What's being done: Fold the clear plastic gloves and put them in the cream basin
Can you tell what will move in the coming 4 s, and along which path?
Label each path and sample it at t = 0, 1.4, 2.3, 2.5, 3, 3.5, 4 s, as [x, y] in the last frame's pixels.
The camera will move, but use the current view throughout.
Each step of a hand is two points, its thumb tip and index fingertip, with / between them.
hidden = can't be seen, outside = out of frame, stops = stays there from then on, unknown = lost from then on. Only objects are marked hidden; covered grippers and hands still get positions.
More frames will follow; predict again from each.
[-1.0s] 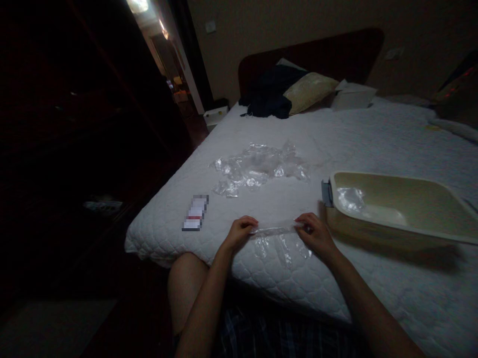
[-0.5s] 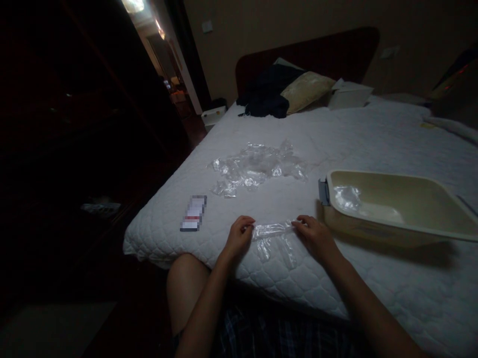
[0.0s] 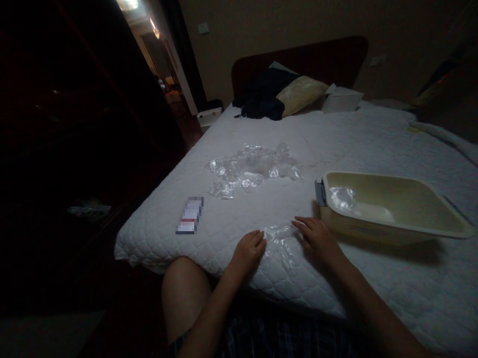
clear plastic glove: [279, 242] [273, 231] [270, 234] [271, 234] [271, 237] stops
left hand: [264, 246]/[268, 242] [249, 233]/[245, 223] unknown
right hand: [301, 233]/[291, 224] [298, 218]/[300, 214] [292, 230]/[291, 223] [292, 229]/[293, 227] [299, 235]/[295, 235] [301, 243]/[292, 243] [295, 236]/[288, 230]

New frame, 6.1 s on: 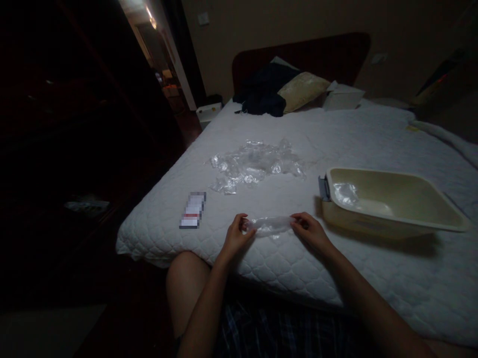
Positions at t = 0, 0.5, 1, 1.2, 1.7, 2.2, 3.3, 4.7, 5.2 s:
right hand: [294, 224]/[291, 218] [292, 223]/[290, 218] [292, 224]/[292, 219] [294, 225]/[294, 222] [302, 232]/[299, 234] [301, 237]/[296, 238] [302, 225]/[297, 219] [311, 224]/[305, 220] [279, 219]/[276, 218]

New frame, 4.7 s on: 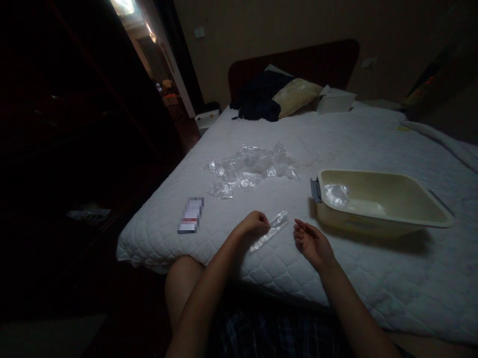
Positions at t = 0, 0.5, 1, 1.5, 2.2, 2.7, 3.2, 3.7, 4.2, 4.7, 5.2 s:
clear plastic glove: [270, 231] [258, 226] [257, 228] [257, 220] [260, 211] [262, 218] [260, 222] [261, 225] [263, 230] [278, 221] [351, 179]
left hand: [268, 229]/[268, 229] [257, 221]/[254, 222] [257, 224]/[253, 224] [257, 216]/[253, 214] [258, 213]/[253, 212] [261, 225]/[252, 215] [258, 223]/[253, 218] [259, 225]/[252, 220] [257, 225]/[255, 223] [250, 222]/[252, 220] [250, 221]/[252, 221]
right hand: [304, 225]/[298, 221] [273, 221]/[271, 221] [263, 225]/[268, 224] [263, 216]/[267, 209] [266, 214]/[270, 211] [267, 223]/[272, 218] [265, 228]/[269, 221] [267, 224]/[269, 219] [268, 225]/[268, 226] [284, 217]/[284, 219] [356, 177]/[354, 180]

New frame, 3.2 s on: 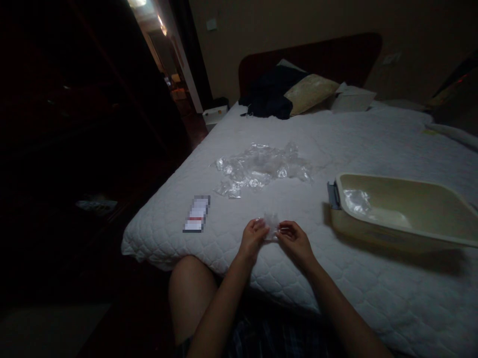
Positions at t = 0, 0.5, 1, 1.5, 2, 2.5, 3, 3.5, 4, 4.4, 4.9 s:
clear plastic glove: [271, 227] [272, 229] [274, 235] [292, 227] [379, 186] [360, 198] [356, 200] [350, 202] [349, 202] [356, 202] [356, 202]
left hand: [269, 228]/[263, 221] [269, 229]/[262, 223] [268, 229]/[265, 226] [261, 225]/[262, 224] stops
right hand: [277, 233]/[281, 226] [278, 229]/[280, 223] [279, 230]/[278, 231] [299, 224]/[298, 225] [386, 184]/[382, 187] [360, 200]/[364, 194] [359, 200]/[354, 195] [335, 192]/[335, 190] [346, 194]/[344, 191] [373, 197]/[374, 200] [369, 202]/[369, 203]

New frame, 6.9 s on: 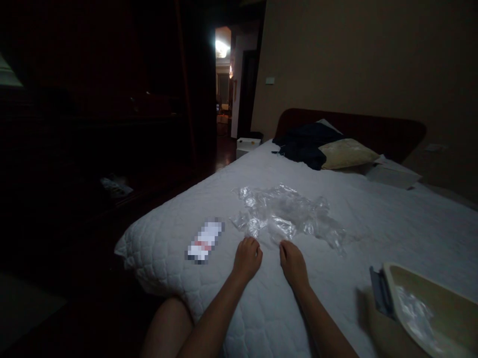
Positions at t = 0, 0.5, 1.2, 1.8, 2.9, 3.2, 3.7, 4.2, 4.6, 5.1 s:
clear plastic glove: [272, 231] [278, 238] [304, 275] [294, 295] [293, 294] [288, 296] [279, 315] [284, 323] [287, 326] [291, 318]
left hand: [258, 248]/[261, 250] [258, 248]/[262, 250] [269, 262]/[270, 251] [300, 305]/[297, 290] [264, 267]/[272, 269] [259, 264]/[268, 264] [267, 272]/[269, 273] [286, 291]/[283, 288] [286, 289]/[282, 292] [280, 281]/[280, 279]
right hand: [281, 247]/[279, 243] [294, 249]/[295, 256] [322, 273]/[314, 261] [322, 287]/[308, 278] [317, 296]/[315, 291] [313, 304]/[313, 301] [312, 314]/[304, 312] [303, 300]/[298, 292] [301, 300]/[299, 297] [307, 299]/[307, 294]

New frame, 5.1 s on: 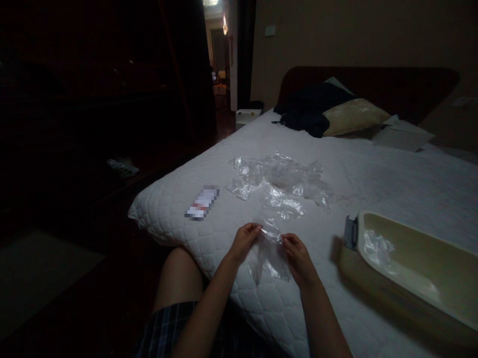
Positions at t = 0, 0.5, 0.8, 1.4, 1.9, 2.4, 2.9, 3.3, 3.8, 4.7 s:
left hand: [262, 228]/[263, 228] [253, 223]/[257, 223] [254, 230]/[258, 223] [253, 228]/[257, 225] [256, 226]/[263, 227] [267, 239]/[267, 236] [262, 230]/[261, 232] [252, 222]/[252, 224] [254, 223]/[255, 223] [264, 239]/[267, 229]
right hand: [284, 240]/[285, 238] [278, 243]/[281, 237] [282, 238]/[280, 238] [288, 234]/[285, 240] [289, 234]/[285, 243] [289, 233]/[284, 239] [290, 234]/[285, 239] [299, 235]/[287, 233] [292, 235]/[291, 233] [294, 233]/[292, 233]

